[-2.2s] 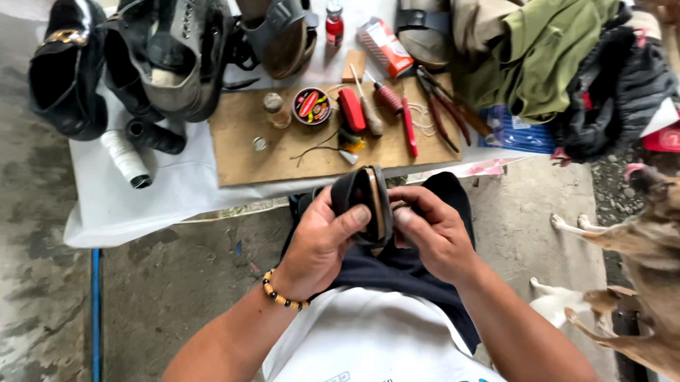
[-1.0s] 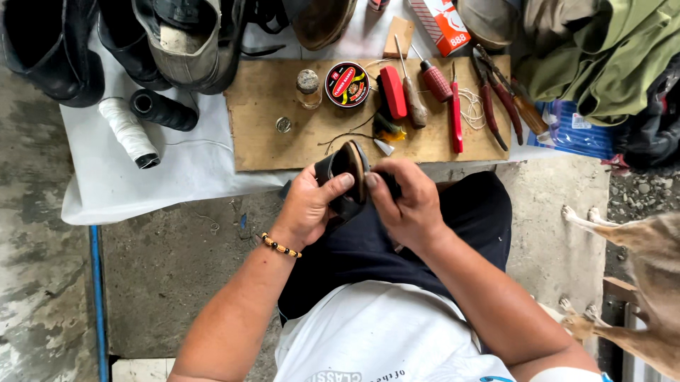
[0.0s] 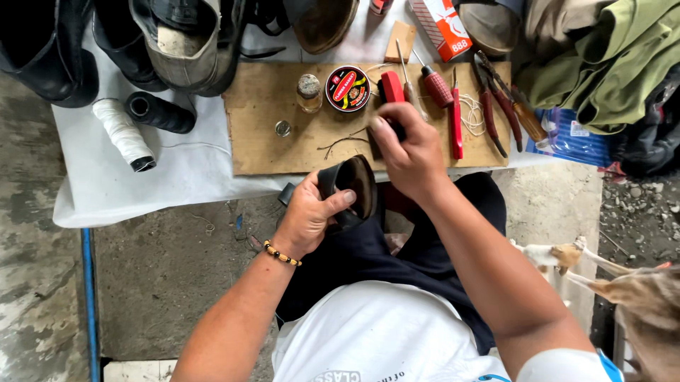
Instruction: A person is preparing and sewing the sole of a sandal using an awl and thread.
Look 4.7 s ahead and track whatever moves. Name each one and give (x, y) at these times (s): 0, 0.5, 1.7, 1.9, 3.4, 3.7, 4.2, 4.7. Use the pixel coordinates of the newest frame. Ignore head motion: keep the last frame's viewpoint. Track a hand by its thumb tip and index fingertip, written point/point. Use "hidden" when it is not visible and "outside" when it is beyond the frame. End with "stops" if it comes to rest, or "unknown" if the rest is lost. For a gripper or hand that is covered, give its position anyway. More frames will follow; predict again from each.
black two-strap sandal with worn brown footbed: (350, 191) (352, 192) (361, 213) (382, 231) (381, 192) (371, 191) (371, 192) (375, 204)
small dark folded piece of sandpaper: (387, 134) (383, 147) (424, 241) (427, 248) hidden hidden hidden hidden
left hand: (354, 192)/(343, 182) (358, 192)/(347, 179) (375, 215)/(358, 200) (399, 248)/(382, 211) (357, 202)/(358, 191) (367, 223)/(361, 212) (376, 238)/(371, 226) (366, 233)/(359, 230)
right hand: (376, 121)/(375, 113) (364, 137)/(365, 128) (414, 220)/(408, 216) (395, 271)/(406, 215) (431, 239)/(447, 210) (425, 248)/(429, 214) (402, 264)/(407, 251) (410, 261)/(416, 266)

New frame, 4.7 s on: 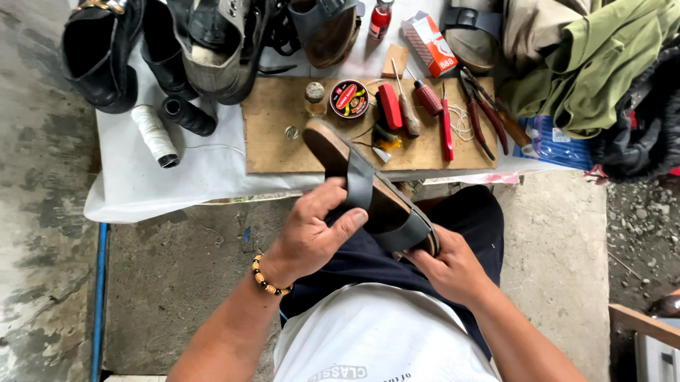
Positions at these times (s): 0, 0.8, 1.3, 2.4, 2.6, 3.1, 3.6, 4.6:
black two-strap sandal with worn brown footbed: (371, 191) (294, 125) (345, 209) (373, 210) (364, 204) (248, 151) (256, 150) (264, 145)
small dark folded piece of sandpaper: hidden hidden (432, 253) (450, 252) (456, 243) (428, 252) (428, 251) (433, 256)
left hand: (361, 210)/(356, 211) (261, 158)/(266, 130) (347, 199)/(344, 187) (302, 170)/(305, 154) (282, 194)/(289, 177) (230, 212)/(223, 209) (243, 204)/(231, 202) (254, 172)/(240, 160)
right hand: (404, 247)/(410, 252) (405, 255)/(395, 233) (421, 237)/(409, 214) (443, 229)/(430, 232) (475, 219)/(432, 211) (422, 234)/(399, 218) (418, 236)/(399, 219) (422, 237)/(406, 222)

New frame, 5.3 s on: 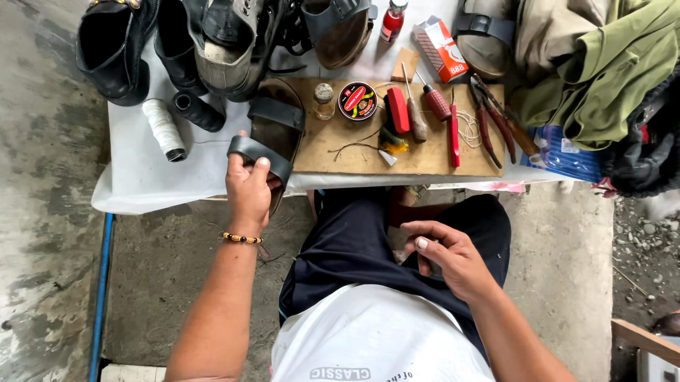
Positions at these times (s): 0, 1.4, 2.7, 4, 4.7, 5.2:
black-strap sandal with cork sole: (339, 27) (339, 27) (348, 142) (367, 195) (375, 219) (375, 215)
small dark folded piece of sandpaper: (428, 257) (429, 259) (434, 254) (446, 244) (410, 248) (406, 232)
left hand: (265, 155)/(258, 149) (273, 122)/(279, 107) (323, 163)/(328, 136) (401, 258)/(401, 250) (389, 240)/(385, 245) (391, 249)/(386, 252)
right hand: (419, 243)/(407, 227) (418, 241)/(405, 226) (427, 232)/(409, 219) (448, 227)/(436, 214) (418, 234)/(410, 224) (393, 220)/(393, 211)

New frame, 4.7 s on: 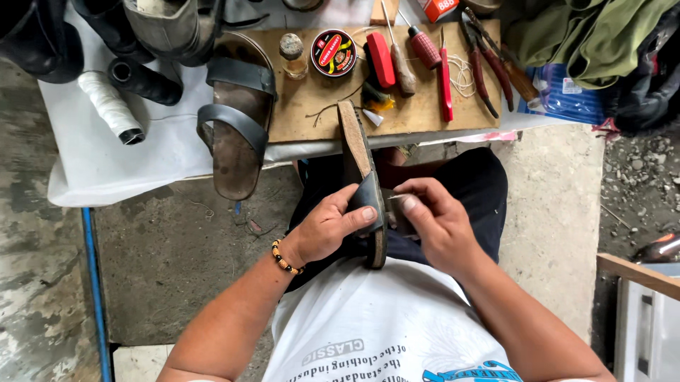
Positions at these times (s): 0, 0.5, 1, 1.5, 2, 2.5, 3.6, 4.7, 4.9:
black-strap sandal with cork sole: (362, 185) (362, 178) (357, 170) (358, 171) (354, 176) (348, 172) stops
small dark folded piece of sandpaper: (402, 213) (396, 197) (402, 207) (387, 169) (395, 157) (365, 154) (366, 119) (351, 79) (367, 137)
left hand: (378, 208)/(374, 213) (382, 216)/(377, 219) (377, 206)/(369, 212) (372, 214)/(362, 215) (372, 214)/(365, 210) (376, 210)/(368, 210) (369, 215)/(360, 217) stops
right hand: (409, 198)/(400, 187) (381, 186)/(380, 176) (404, 195)/(402, 181) (377, 155)/(376, 148) (398, 138)/(391, 131) (352, 141)/(350, 135) (369, 106)/(364, 100) (342, 63)/(340, 60) (366, 122)/(362, 115)

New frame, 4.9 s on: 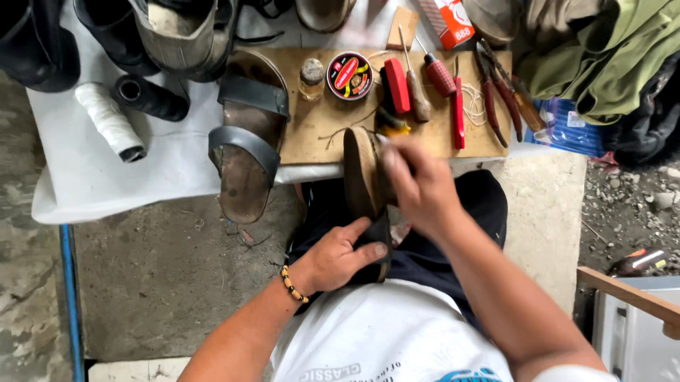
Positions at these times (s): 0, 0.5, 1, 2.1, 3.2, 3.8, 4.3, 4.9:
black-strap sandal with cork sole: (367, 202) (365, 203) (367, 203) (389, 211) (412, 239) (421, 249) (426, 250) (433, 251)
small dark folded piece of sandpaper: (388, 170) (384, 124) (391, 211) (423, 190) (474, 240) (488, 238) (516, 259) (498, 258)
left hand: (384, 247)/(373, 245) (381, 249)/(372, 243) (392, 237)/(371, 227) (401, 219)/(362, 148) (426, 267)/(405, 179) (434, 285)/(424, 189) (440, 287)/(427, 199) (438, 292)/(434, 207)
right hand: (388, 156)/(382, 148) (386, 98)/(379, 92) (398, 193)/(386, 180) (434, 166)/(422, 153) (467, 220)/(465, 204) (480, 221)/(470, 207) (512, 250)/(497, 222) (500, 236)/(490, 219)

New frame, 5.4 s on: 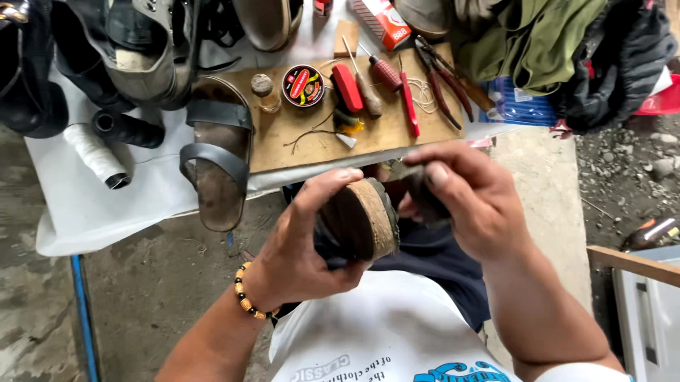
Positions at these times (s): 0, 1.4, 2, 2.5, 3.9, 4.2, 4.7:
black-strap sandal with cork sole: (358, 221) (370, 235) (373, 238) (370, 232) (343, 232) stops
small dark folded piece of sandpaper: (425, 195) (391, 182) (399, 188) (407, 214) (375, 274) (404, 267) (375, 201)
left hand: (367, 255)/(343, 179) (369, 260)/(373, 213) (372, 266)/(374, 216) (377, 261)/(362, 209) (347, 245)/(319, 207) (353, 244)/(338, 210) (350, 242)/(335, 207)
right hand: (434, 171)/(412, 158) (374, 172)/(371, 168) (390, 173)/(383, 171) (395, 196)/(387, 193) (373, 258)/(363, 249) (406, 249)/(392, 239) (363, 187)/(361, 180)

